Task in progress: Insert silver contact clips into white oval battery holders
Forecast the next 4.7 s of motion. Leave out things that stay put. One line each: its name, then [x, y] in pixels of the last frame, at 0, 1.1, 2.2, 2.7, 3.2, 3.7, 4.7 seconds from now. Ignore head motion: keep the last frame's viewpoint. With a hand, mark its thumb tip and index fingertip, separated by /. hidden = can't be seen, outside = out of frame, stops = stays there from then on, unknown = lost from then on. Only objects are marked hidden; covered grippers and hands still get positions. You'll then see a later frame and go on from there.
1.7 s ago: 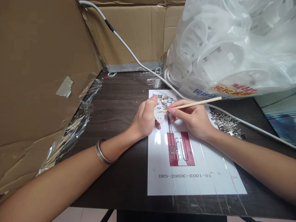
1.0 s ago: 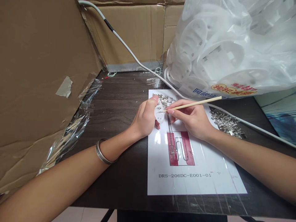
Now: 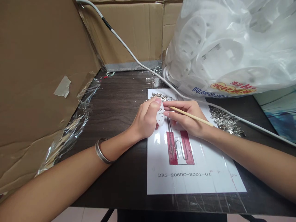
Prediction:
wooden stick: [191, 115] [192, 111] [200, 102] [203, 105] [187, 110] [187, 110] [188, 108]
left hand: [159, 97]/[158, 115] [160, 96]/[157, 112] [158, 94]/[157, 118] [162, 93]/[158, 115] [170, 94]/[169, 118] [171, 96]/[170, 122] [171, 96]/[170, 120]
right hand: [162, 117]/[156, 106] [160, 115]/[157, 105] [171, 102]/[170, 107] [172, 100]/[167, 101] [165, 119]/[158, 113] [167, 122]/[161, 117] [168, 122]/[159, 115]

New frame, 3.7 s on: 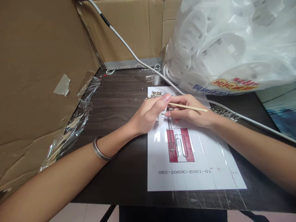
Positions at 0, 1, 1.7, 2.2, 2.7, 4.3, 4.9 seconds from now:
white oval battery holder: [161, 115] [162, 115] [162, 115] [161, 114] [160, 112] [156, 107] [155, 106]
wooden stick: [187, 107] [188, 106] [188, 107] [188, 106] [187, 106] [194, 101] [192, 101]
left hand: [170, 93]/[170, 119] [171, 93]/[169, 118] [169, 95]/[171, 116] [166, 94]/[163, 115] [164, 94]/[158, 113] [153, 87]/[159, 112] [151, 85]/[159, 108]
right hand: [167, 119]/[161, 115] [168, 120]/[159, 113] [168, 120]/[159, 115] [165, 119]/[159, 115] [162, 118]/[154, 110] [162, 108]/[164, 110] [158, 108]/[163, 111]

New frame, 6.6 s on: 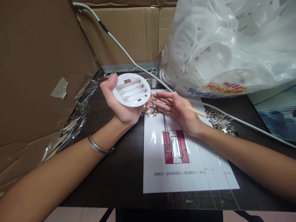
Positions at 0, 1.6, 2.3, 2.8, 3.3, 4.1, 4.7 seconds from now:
white oval battery holder: [131, 90] hidden [132, 98] [139, 104] [147, 109] [155, 112] [155, 113]
wooden stick: [187, 107] [201, 105] [191, 106] [196, 113] [194, 117] [194, 106] [193, 116]
right hand: [169, 91]/[154, 96] [171, 100]/[168, 106] [171, 92]/[155, 101] [162, 106]/[160, 104] [167, 106]/[161, 105] [163, 108]/[167, 112] [161, 106]/[159, 104]

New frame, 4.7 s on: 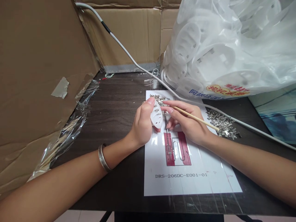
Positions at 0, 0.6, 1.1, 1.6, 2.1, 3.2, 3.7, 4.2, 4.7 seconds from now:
wooden stick: [195, 118] [192, 122] [191, 120] [190, 115] [207, 113] [192, 109] [190, 108] stops
left hand: [154, 94]/[160, 121] [158, 95]/[160, 122] [157, 99]/[159, 119] [159, 98]/[159, 120] [152, 95]/[160, 115] [154, 96]/[160, 120] [152, 98]/[158, 120] [152, 97]/[160, 121] [150, 93]/[157, 117]
right hand: [163, 107]/[160, 105] [159, 120]/[155, 110] [158, 122]/[154, 113] [156, 120]/[154, 114] [177, 100]/[167, 106] [161, 113]/[168, 116] [157, 116]/[168, 116] [157, 117]/[167, 117] [155, 117]/[166, 117]

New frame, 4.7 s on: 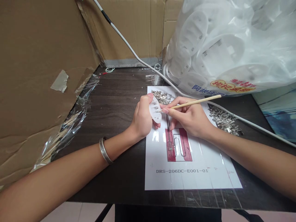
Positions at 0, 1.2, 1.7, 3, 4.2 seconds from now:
right hand: [157, 112]/[168, 112] [161, 109]/[169, 112] [157, 111]/[168, 112] [156, 109]/[166, 112] [162, 105]/[169, 109]

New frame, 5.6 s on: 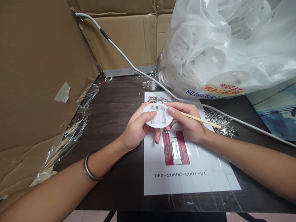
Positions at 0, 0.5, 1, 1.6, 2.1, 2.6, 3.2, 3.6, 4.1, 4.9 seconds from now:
white oval battery holder: [157, 115] [159, 118] [157, 123] [154, 124] [161, 111] [162, 110] [164, 106] [163, 109] [163, 110] [162, 114]
wooden stick: [198, 119] [198, 118] [197, 134] [185, 140] [187, 125] [199, 113] [203, 112] [202, 113] [203, 108] [203, 113]
left hand: [161, 112]/[160, 111] [163, 114]/[160, 113] [158, 121]/[161, 118] [154, 120]/[159, 120] [170, 123]/[166, 106] [164, 125]/[173, 114] [159, 109]/[159, 111] [160, 111]/[156, 114] [161, 111]/[156, 116] [159, 108]/[153, 121]
right hand: [164, 108]/[156, 110] [164, 108]/[159, 113] [164, 116]/[157, 120] [160, 119]/[159, 122] [169, 112]/[159, 111] [171, 109]/[167, 93] [165, 112]/[167, 96] [163, 114]/[166, 106] [162, 116]/[165, 112] [162, 122]/[164, 113]

